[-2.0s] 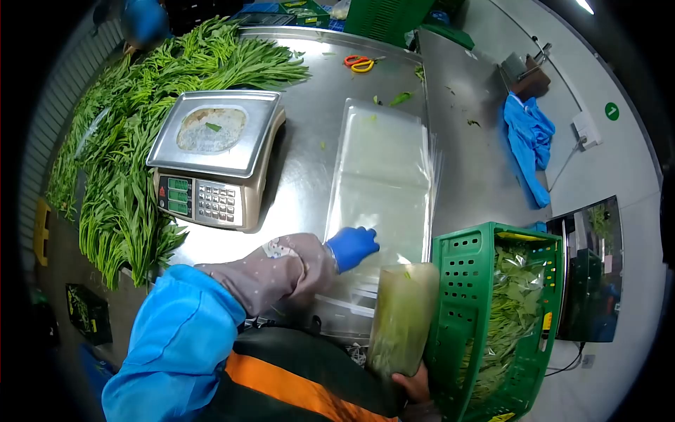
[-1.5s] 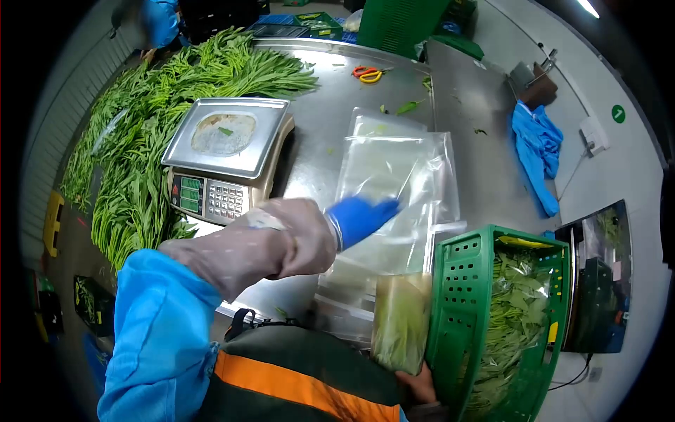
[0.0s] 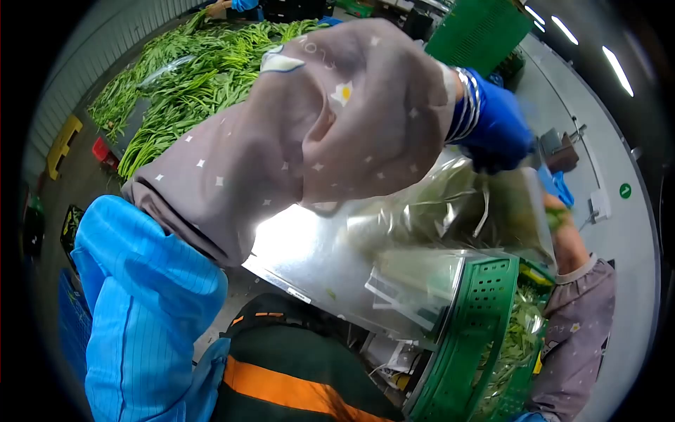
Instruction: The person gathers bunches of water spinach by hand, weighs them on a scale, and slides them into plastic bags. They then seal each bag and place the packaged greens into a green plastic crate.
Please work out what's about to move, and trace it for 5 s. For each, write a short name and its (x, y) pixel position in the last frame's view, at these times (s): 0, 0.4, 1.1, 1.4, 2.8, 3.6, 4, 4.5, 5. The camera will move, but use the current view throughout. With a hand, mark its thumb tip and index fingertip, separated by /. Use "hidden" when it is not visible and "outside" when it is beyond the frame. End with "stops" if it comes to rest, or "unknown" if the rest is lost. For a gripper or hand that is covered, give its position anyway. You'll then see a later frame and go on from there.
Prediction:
translucent yellowish plastic wrapping sheet: (475, 213) (495, 160) (585, 173) (531, 163) (447, 194) stops
bunch of water spinach: (448, 213) (429, 177) (400, 205) (404, 214) (334, 277) (322, 293) (332, 285) (358, 295) (363, 285)
clear plastic bag: (427, 211) (430, 171) (397, 200) (408, 207) (323, 293) (308, 314) (319, 303) (377, 257) (372, 266)
left hand: (500, 170)/(530, 159) (446, 75)/(488, 70) (426, 124)/(469, 121) (427, 143)/(476, 135) (268, 356)/(269, 352) (267, 331)/(272, 314) (247, 319)/(259, 316) (266, 155)/(287, 152) (304, 188)/(292, 199)
right hand: (522, 219)/(513, 184) (583, 183)/(587, 175) (625, 301)/(630, 293) (542, 274)/(551, 257) (294, 322)/(302, 308) (296, 403)/(301, 397) (354, 377)/(357, 372) (528, 297)/(522, 299) (470, 310)/(455, 312)

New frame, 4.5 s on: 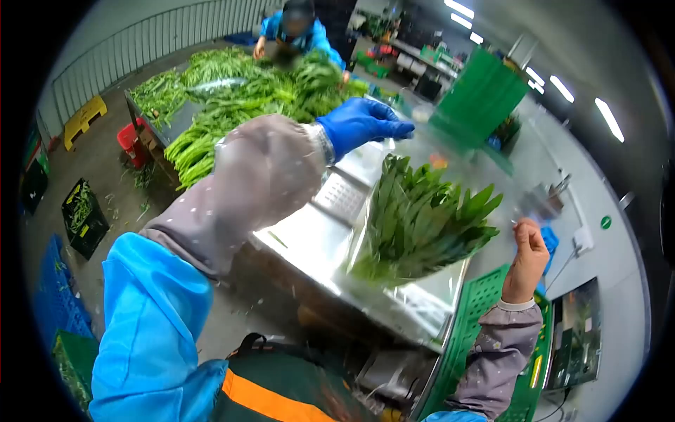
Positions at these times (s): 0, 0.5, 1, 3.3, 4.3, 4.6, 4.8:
bunch of water spinach: (422, 224) (414, 237) (381, 275) hidden hidden hidden hidden
clear plastic bag: (427, 211) (417, 231) (377, 280) hidden hidden hidden hidden
bunch of water spinach: hidden hidden hidden (260, 172) (259, 156) (266, 144) (326, 78)
handful of water spinach: hidden hidden hidden (223, 180) (223, 180) (229, 184) (239, 187)
left hand: (404, 133)/(401, 140) (389, 169)/(376, 179) (337, 308)/(360, 297) (261, 221)/(251, 217) (249, 194)/(243, 199) (212, 194)/(201, 175) (215, 194)/(203, 176)
right hand: (514, 232)/(510, 235) (480, 262)/(470, 264) (384, 322)/(383, 325) (440, 251)/(438, 244) (257, 175)/(257, 177) (267, 163)/(268, 164) (326, 108)/(330, 111)

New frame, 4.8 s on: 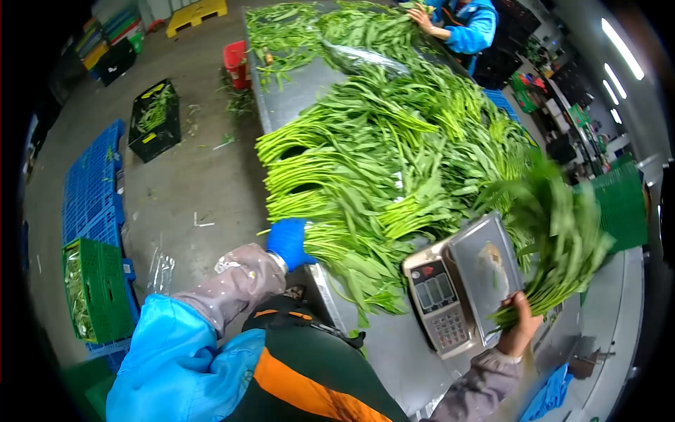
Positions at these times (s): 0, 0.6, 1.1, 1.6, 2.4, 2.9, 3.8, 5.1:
bunch of water spinach: (548, 248) (504, 279) stops
handful of water spinach: (348, 258) (352, 267) (360, 285) (399, 299) (399, 309) (401, 314) (562, 257) (528, 274)
left hand: (314, 260)/(305, 224) (313, 253)/(310, 240) (324, 287)/(328, 282) (344, 328)/(342, 326) (357, 358)/(351, 348) (323, 288)/(320, 290) (355, 340)/(355, 330) (444, 282)/(443, 276)
right hand: (517, 294)/(517, 293) (446, 322)/(445, 319) (348, 297)/(340, 291) (365, 327)/(364, 316) (376, 338)/(375, 322) (390, 347)/(389, 334) (521, 263)/(518, 263) (495, 368)/(502, 357)

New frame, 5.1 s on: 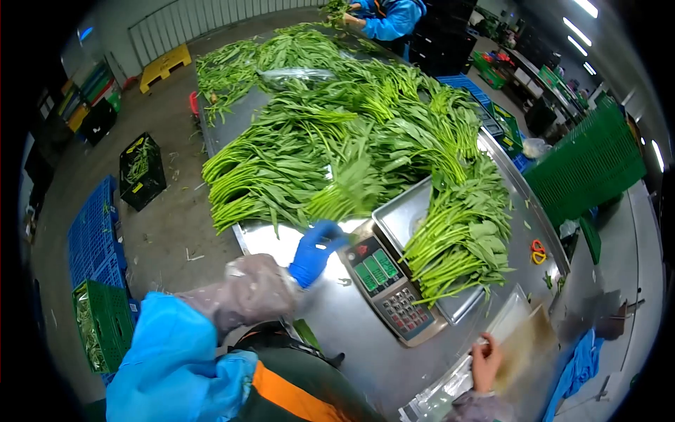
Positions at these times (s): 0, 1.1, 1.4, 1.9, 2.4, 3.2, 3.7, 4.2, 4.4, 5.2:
translucent yellowish plastic wrapping sheet: (525, 346) (525, 346) (525, 346) (525, 346) (525, 346) (531, 332) (479, 336) (479, 336) (479, 336) (507, 416)
bunch of water spinach: (464, 248) (464, 248) (464, 248) (464, 248) (464, 248) (464, 248) (460, 241) (553, 338) (488, 367) (473, 370)
few water spinach stalks: (343, 195) (346, 198) (358, 198) (368, 193) (453, 249) hidden hidden hidden hidden hidden
left hand: (346, 247)/(344, 241) (325, 185)/(324, 174) (340, 215)/(340, 179) (334, 216)/(340, 183) (340, 210)/(340, 173) (344, 217)/(344, 190) (470, 219)/(460, 199) (538, 355)/(556, 306) (484, 376)/(499, 347) (475, 353)/(487, 345)
right hand: (474, 349)/(482, 336) (336, 218)/(338, 223) (340, 226)/(342, 232) (356, 215)/(359, 221) (467, 268)/(474, 274) (500, 368)/(521, 353) (491, 249)/(479, 252) (546, 356)/(544, 342) (485, 378)/(486, 374) (460, 418)/(461, 413)

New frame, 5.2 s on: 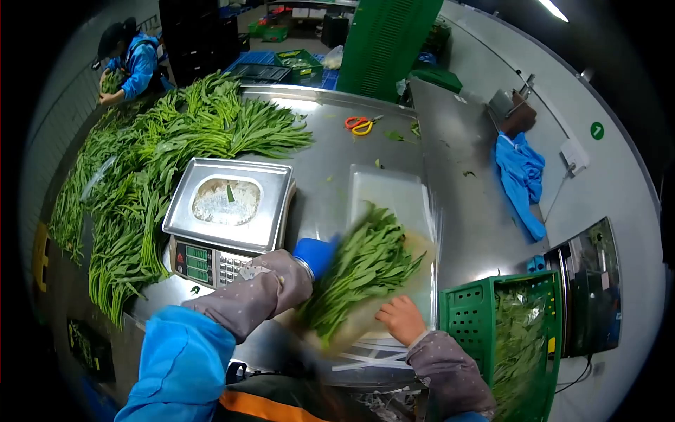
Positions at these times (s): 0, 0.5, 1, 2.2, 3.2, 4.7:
translucent yellowish plastic wrapping sheet: (380, 295) (309, 403) (408, 403) (380, 341) (358, 379) (397, 217)
bunch of water spinach: (361, 269) (327, 403) (405, 405) (385, 341) (372, 352) (283, 368)
clear plastic bag: (390, 211) (390, 211) (322, 268) (318, 281) (370, 321) (316, 313)
left hand: (331, 255)/(339, 238) (342, 376)/(354, 368) (335, 324)/(338, 305) (310, 319)/(324, 304) (359, 418)/(396, 393) (233, 299)/(321, 298)
right hand: (386, 322)/(379, 318) outside/(341, 388) outside/(401, 418) (383, 341)/(394, 322) (395, 371)/(365, 374) (409, 363)/(432, 312)

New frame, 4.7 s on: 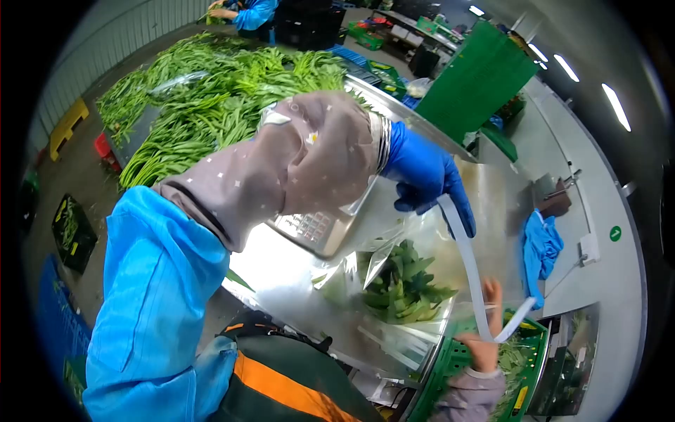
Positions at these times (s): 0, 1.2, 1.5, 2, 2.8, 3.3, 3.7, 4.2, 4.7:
translucent yellowish plastic wrapping sheet: (480, 216) (434, 246) stops
bunch of water spinach: (395, 283) (329, 326) (320, 329) (318, 326) (319, 326) (312, 357) (344, 340) (330, 323) (326, 327)
clear plastic bag: (390, 269) (314, 339) (301, 343) (303, 340) (306, 341) (323, 353) (354, 324) (321, 327) (317, 332)
left hand: (416, 203)/(464, 226) (239, 372)/(238, 370) (231, 373)/(232, 369) (229, 351)/(234, 349) (235, 348)/(250, 346) (267, 317)/(280, 297) (364, 173)/(362, 171) (276, 323)/(272, 312) (301, 359)/(329, 359)
right hand: (459, 322)/(486, 285) (270, 355)/(279, 343) (233, 374)/(236, 364) (229, 374)/(231, 371) (330, 409)/(331, 405) (433, 400)/(446, 395) (512, 323)/(505, 323) (339, 377)/(337, 380) (344, 371)/(340, 369)

